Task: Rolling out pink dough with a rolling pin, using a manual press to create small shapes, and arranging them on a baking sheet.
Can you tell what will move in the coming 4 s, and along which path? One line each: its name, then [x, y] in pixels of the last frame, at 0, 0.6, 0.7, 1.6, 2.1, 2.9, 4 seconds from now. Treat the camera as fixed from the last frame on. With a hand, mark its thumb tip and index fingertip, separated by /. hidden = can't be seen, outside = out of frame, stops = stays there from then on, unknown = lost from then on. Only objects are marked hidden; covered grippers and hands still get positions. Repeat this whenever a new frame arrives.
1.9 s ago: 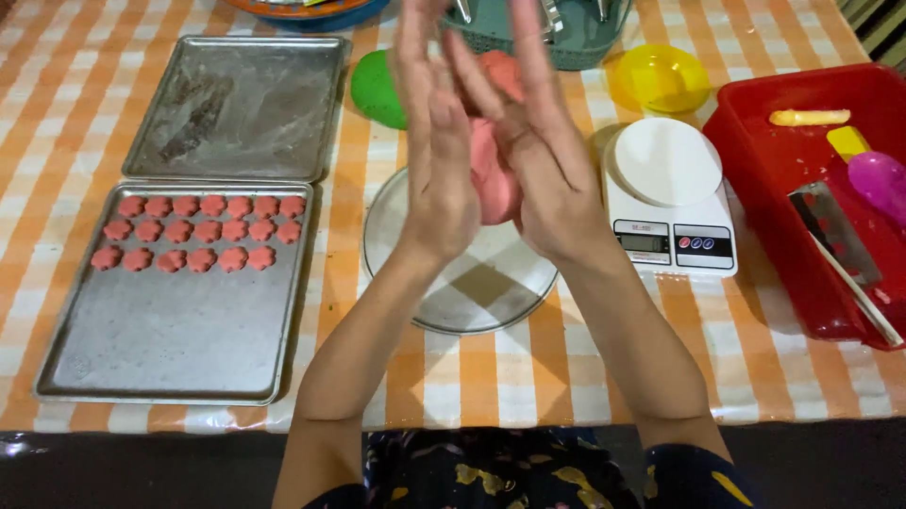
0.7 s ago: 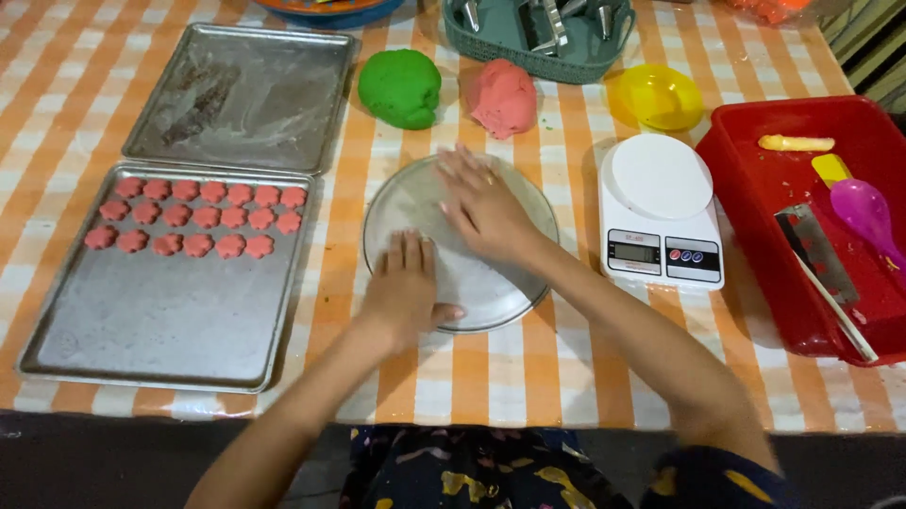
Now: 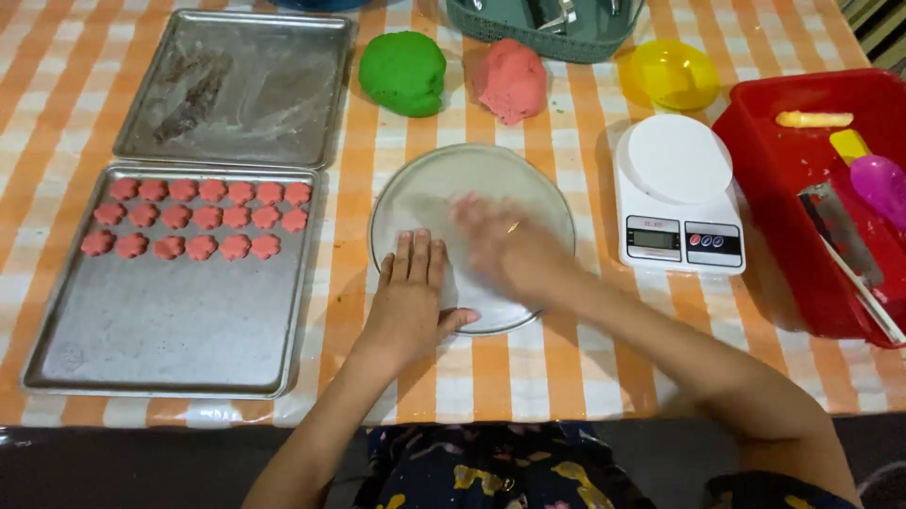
small piece of pink dough: [495, 252] [493, 263] [505, 236] [492, 206] [500, 250] [491, 257] [475, 200]
right hand: [467, 258]/[447, 218] [458, 260]/[454, 222] [496, 228]/[495, 197] [463, 179]/[457, 149] [487, 244]/[472, 208] [458, 256]/[441, 213] [417, 173]/[421, 130]

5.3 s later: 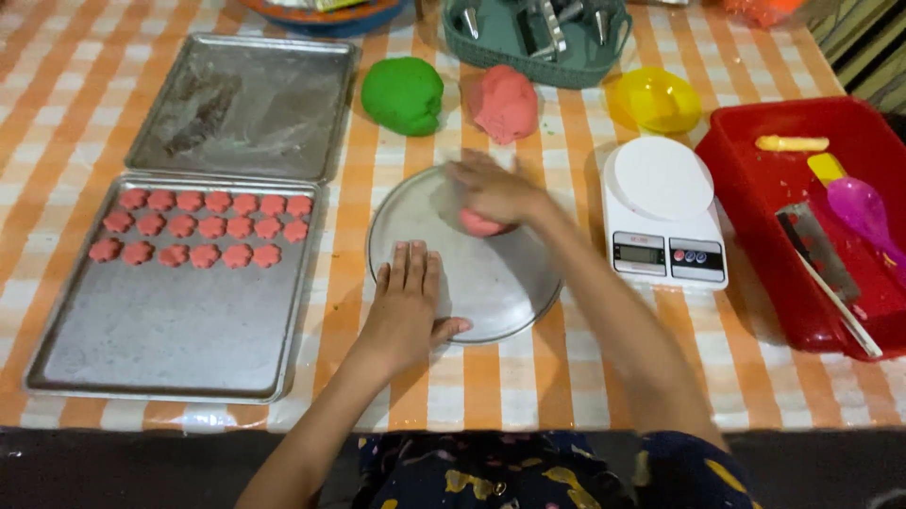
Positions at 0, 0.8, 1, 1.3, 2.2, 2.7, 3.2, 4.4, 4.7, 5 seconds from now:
small piece of pink dough: [484, 216] [470, 233] [471, 245] [463, 223] [477, 244] [456, 266] [472, 246] [500, 259] [479, 227] [485, 257]
right hand: [459, 194]/[451, 173] [416, 219]/[415, 198] [458, 256]/[449, 237] [451, 240]/[446, 212] [442, 239]/[428, 211] [415, 269]/[404, 249] [462, 238]/[451, 233] [505, 272]/[489, 226] [426, 212]/[421, 186] [462, 256]/[452, 218]

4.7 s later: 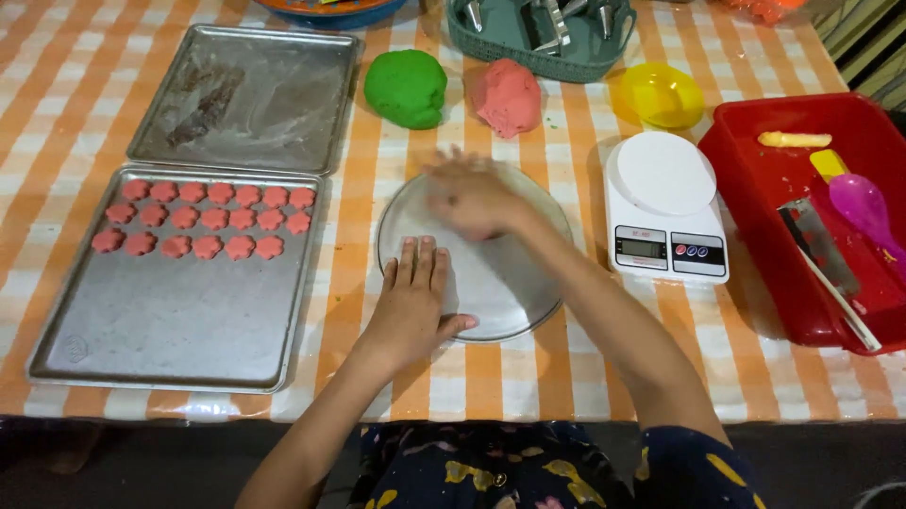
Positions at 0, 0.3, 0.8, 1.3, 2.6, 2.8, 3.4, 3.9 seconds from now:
small piece of pink dough: [481, 219] [487, 248] [471, 238] [479, 225] [478, 226] [479, 240] stops
right hand: [429, 203]/[423, 177] [464, 247]/[454, 209] [425, 244]/[412, 211] [434, 202]/[429, 170] [440, 220]/[425, 194] [435, 210]/[423, 196] [476, 227]/[461, 216] [479, 255]/[468, 224]

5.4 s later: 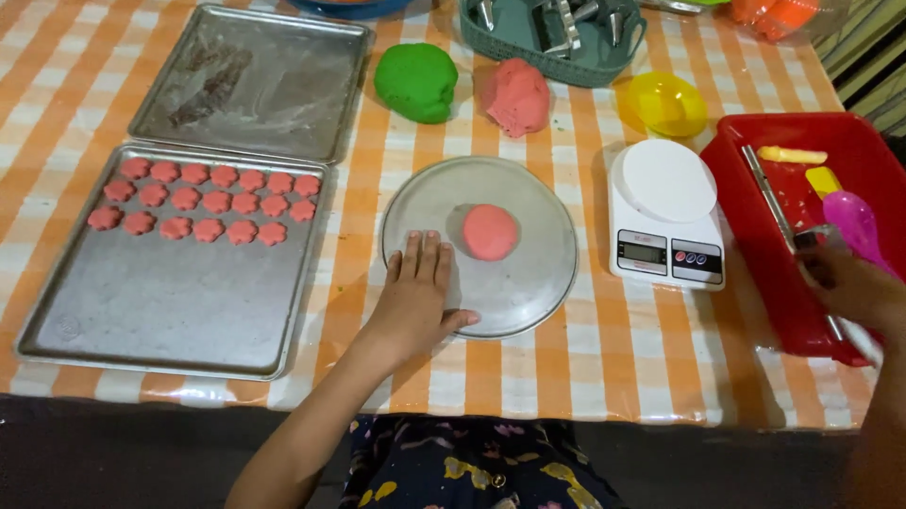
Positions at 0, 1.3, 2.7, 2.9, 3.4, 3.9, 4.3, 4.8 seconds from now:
steel rolling pin: [790, 240] [768, 117] [493, 237] [492, 223] [493, 218] [493, 260] [492, 234] [492, 215]
metal dough press: [824, 254] hidden [856, 270] stops
left hand: [476, 315]/[444, 246] [475, 299]/[448, 227] [471, 261]/[444, 217] [477, 216]/[455, 184] [477, 202]/[463, 169] [475, 302]/[454, 235] [478, 232]/[456, 191] [472, 178]/[458, 161]
right hand: [804, 285]/[786, 259] [799, 232]/[792, 201] [523, 230]/[528, 198] [518, 205]/[519, 170] [514, 195]/[517, 170] [531, 273]/[534, 231] [520, 207]/[533, 172] [518, 177]/[522, 152]

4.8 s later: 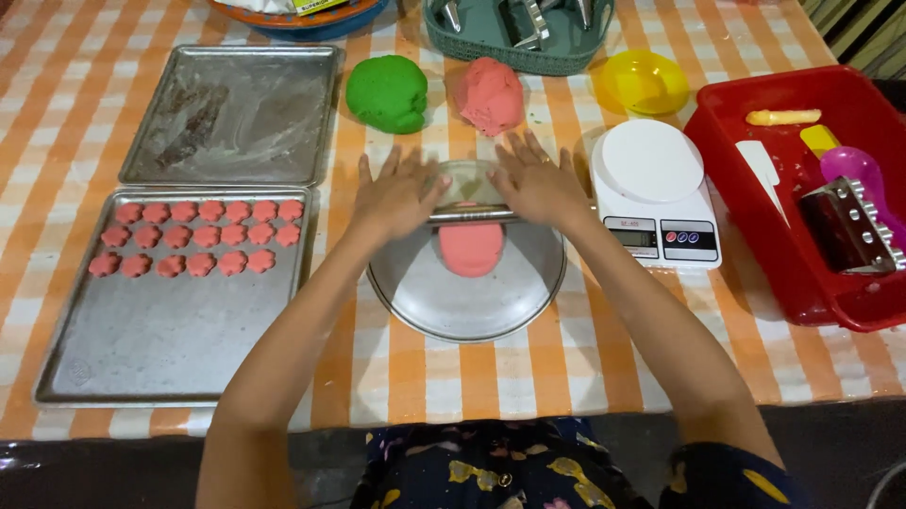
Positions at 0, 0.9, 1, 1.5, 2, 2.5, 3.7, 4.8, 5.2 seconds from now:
steel rolling pin: [474, 215] [478, 271] [476, 267] [473, 223] [467, 195] [470, 213] [478, 280] [478, 246] [481, 279]
left hand: [447, 181]/[435, 165] [465, 325]/[436, 258] [462, 307]/[433, 245] [453, 204]/[434, 180] [423, 129]/[402, 114] [422, 168]/[415, 148] [456, 317]/[427, 257] [449, 230]/[430, 203] [446, 303]/[426, 250]
right hand: [493, 174]/[498, 149] [513, 282]/[510, 237] [504, 260]/[505, 222] [480, 180]/[485, 143] [487, 122]/[494, 100] [486, 163]/[489, 144] [508, 291]/[515, 239] [500, 216]/[506, 188] [518, 289]/[514, 239]

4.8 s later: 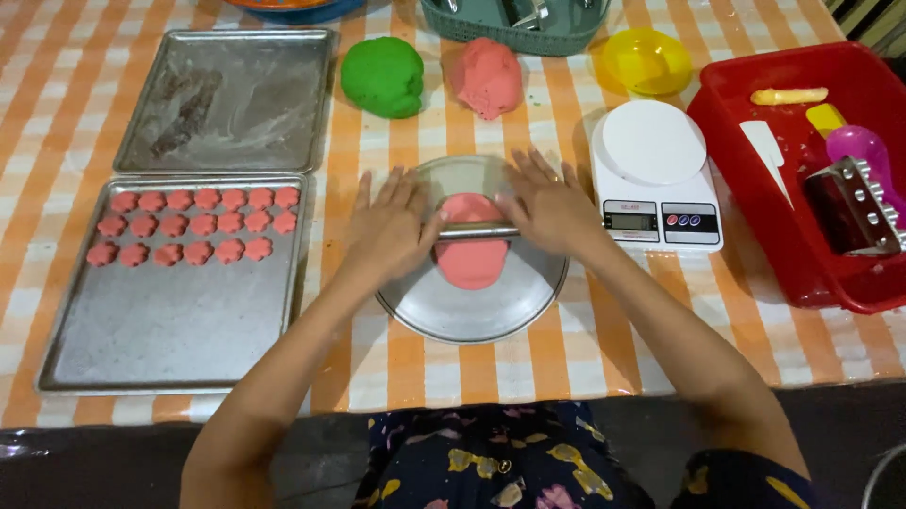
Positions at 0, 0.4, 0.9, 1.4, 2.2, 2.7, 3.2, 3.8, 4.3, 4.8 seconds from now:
steel rolling pin: [476, 230] [479, 264] [476, 241] [468, 193] [475, 242] [476, 261] [474, 232] [483, 287] [478, 224] [477, 239]
left hand: [446, 214]/[427, 187] [444, 287]/[423, 234] [455, 245]/[428, 190] [422, 110]/[391, 71] [438, 238]/[419, 207] [447, 289]/[417, 233] [445, 208]/[424, 168] [454, 353]/[424, 287] [456, 200]/[432, 161] [449, 223]/[431, 192]
right hand: [498, 200]/[504, 171] [516, 273]/[512, 223] [494, 231]/[507, 162] [498, 108]/[510, 50] [501, 245]/[509, 198] [514, 285]/[519, 225] [502, 202]/[504, 163] [525, 334]/[526, 276] [497, 190]/[499, 148] [498, 215]/[502, 183]

